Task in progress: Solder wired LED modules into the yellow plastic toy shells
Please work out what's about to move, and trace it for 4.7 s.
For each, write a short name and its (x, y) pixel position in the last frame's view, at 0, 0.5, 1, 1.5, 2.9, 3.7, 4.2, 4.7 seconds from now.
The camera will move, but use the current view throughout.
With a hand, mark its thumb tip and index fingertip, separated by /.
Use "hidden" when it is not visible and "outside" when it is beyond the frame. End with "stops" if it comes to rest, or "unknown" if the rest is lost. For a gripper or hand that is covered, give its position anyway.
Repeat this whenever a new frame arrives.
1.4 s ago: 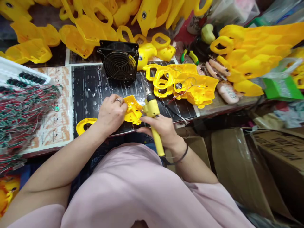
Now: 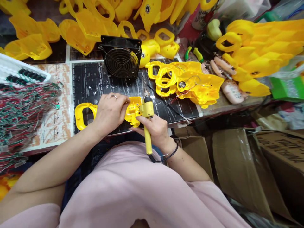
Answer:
yellow soldering gun: (148, 118) (145, 118) (145, 118) (163, 134) (165, 133) (223, 101) (256, 87) (218, 89)
yellow plastic toy shell: (119, 112) (119, 111) (120, 110) (119, 110) (119, 110) (170, 86) (206, 73) (197, 69)
yellow plastic toy shell: (26, 48) (26, 48) (26, 48) (26, 48) (26, 48) (26, 48) (9, 47) outside
left hand: (126, 103)/(127, 103) (124, 107)/(125, 108) (122, 108)/(124, 109) (121, 109)/(123, 110) (120, 109)/(122, 110) (98, 92)/(96, 82) (59, 53)/(48, 57) outside
right hand: (130, 127)/(134, 117) (128, 127)/(132, 119) (127, 128)/(132, 118) (154, 134)/(157, 124) (156, 132)/(164, 133) (183, 107)/(197, 103) (206, 82)/(239, 78) (174, 100)/(189, 95)

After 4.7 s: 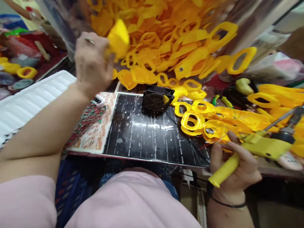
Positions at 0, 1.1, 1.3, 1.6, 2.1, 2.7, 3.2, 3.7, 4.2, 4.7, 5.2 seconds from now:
yellow soldering gun: (259, 147) (168, 150) (167, 149) (172, 150) (174, 144) (191, 145) (194, 146) (190, 149) (187, 148) (203, 152) (197, 162)
yellow plastic toy shell: (114, 41) (139, 138) (139, 137) (137, 137) (140, 133) (140, 133) (140, 133) (140, 133) (140, 133) (140, 133) (143, 131)
LED module with red and green wires: hidden hidden (70, 108) (52, 87) (141, 137) (159, 139) (163, 141) (163, 145) (163, 148) (147, 130) (145, 128)
left hand: (113, 59)/(106, 49) (61, 108)/(66, 105) (71, 109)/(72, 108) (51, 84)/(51, 85) (136, 139)/(133, 139) (163, 150)/(160, 143) (169, 145)/(162, 142) (170, 149)/(160, 142) (172, 152)/(162, 145) (167, 127)/(144, 119) (145, 130)/(146, 132)
right hand: (204, 142)/(222, 143) (153, 154)/(153, 148) (152, 153)/(153, 148) (157, 153)/(157, 148) (156, 146)/(153, 143) (165, 147)/(179, 143) (164, 146)/(181, 142) (166, 152)/(181, 145) (162, 152)/(176, 145) (174, 151)/(187, 150) (182, 171)/(180, 158)

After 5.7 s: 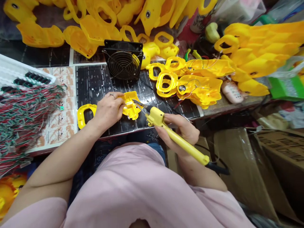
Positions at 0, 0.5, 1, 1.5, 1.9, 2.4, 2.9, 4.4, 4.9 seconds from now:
yellow soldering gun: (165, 127) (163, 126) (156, 127) (153, 129) (166, 124) (145, 114) (161, 113) (151, 115) (215, 101)
yellow plastic toy shell: (118, 108) (118, 108) (117, 108) (118, 108) (118, 109) (117, 108) (118, 107) (116, 107) (156, 89)
LED module with red and green wires: (125, 103) (127, 104) (125, 106) (125, 107) (126, 108) (126, 106) (128, 103) (128, 102) (168, 86)
left hand: (122, 104)/(124, 106) (125, 102)/(126, 106) (122, 106)/(124, 107) (122, 108)/(124, 109) (122, 108)/(124, 110) (122, 106)/(124, 109) (125, 99)/(126, 103) (125, 100)/(125, 102) (92, 56)/(85, 39)
right hand: (155, 126)/(163, 116) (154, 123)/(162, 113) (146, 126)/(152, 129) (142, 129)/(149, 132) (154, 130)/(168, 109) (129, 122)/(132, 117) (141, 122)/(144, 115) (136, 121)/(138, 116) (181, 103)/(191, 99)

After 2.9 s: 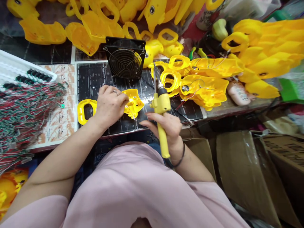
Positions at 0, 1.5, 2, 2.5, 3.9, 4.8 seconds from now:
yellow soldering gun: (161, 114) (151, 116) (220, 102) (260, 85) (195, 87) (144, 111)
yellow plastic toy shell: (119, 106) (117, 105) (162, 87) (199, 70) stops
yellow plastic toy shell: hidden hidden hidden hidden outside (116, 116)
LED module with red and green wires: (128, 103) (128, 101) (170, 86) (209, 70) hidden hidden
left hand: (126, 98)/(126, 102) (125, 99)/(125, 101) (91, 54)/(84, 35) (142, 18)/(142, 25) outside outside
right hand: (141, 122)/(144, 116) (136, 121)/(138, 116) (183, 104)/(193, 100) (210, 88)/(230, 82) (167, 95)/(176, 87) (133, 124)/(131, 115)

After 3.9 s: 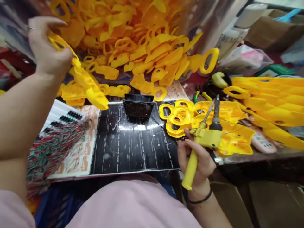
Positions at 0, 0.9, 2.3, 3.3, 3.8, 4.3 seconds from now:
yellow soldering gun: (203, 142) (155, 154) (135, 154) (158, 150) (152, 152) (145, 154)
yellow plastic toy shell: (83, 75) (128, 154) (111, 163) (122, 161) stops
LED module with red and green wires: hidden (39, 143) (98, 158) (134, 148) (128, 158) (136, 164)
left hand: (71, 41)/(66, 25) (35, 146)/(44, 141) (92, 151)/(97, 150) (137, 156)/(129, 152) (137, 157)/(129, 148) (137, 156)/(136, 155)
right hand: (177, 142)/(184, 141) (144, 164)/(143, 156) (114, 172)/(122, 162) (137, 155)/(148, 147) (134, 157)/(141, 142) (134, 157)/(130, 143)

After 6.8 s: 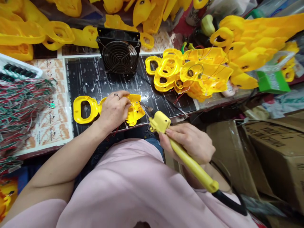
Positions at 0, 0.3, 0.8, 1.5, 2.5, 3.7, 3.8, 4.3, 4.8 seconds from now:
yellow soldering gun: (169, 134) (170, 131) (170, 128) (156, 130) (141, 114) (221, 94) (215, 94) (137, 110) (141, 113)
yellow plastic toy shell: (114, 109) (114, 109) (118, 109) (114, 109) (112, 106) (195, 76) stops
yellow plastic toy shell: hidden hidden hidden hidden hidden outside outside (120, 127) (116, 120)
LED module with red and green wires: (130, 106) (130, 107) (126, 112) (127, 117) (127, 113) hidden hidden hidden hidden
left hand: (128, 103)/(129, 106) (128, 103)/(129, 106) (123, 103)/(124, 104) (123, 106)/(123, 110) (123, 102)/(123, 100) outside outside (109, 120)/(117, 131) outside
right hand: (158, 132)/(164, 136) (159, 129)/(165, 130) (158, 129)/(174, 113) (146, 130)/(153, 132) (127, 123)/(132, 114) (192, 97)/(198, 97) (186, 98)/(191, 96) (130, 118)/(125, 115) (130, 121)/(128, 118)

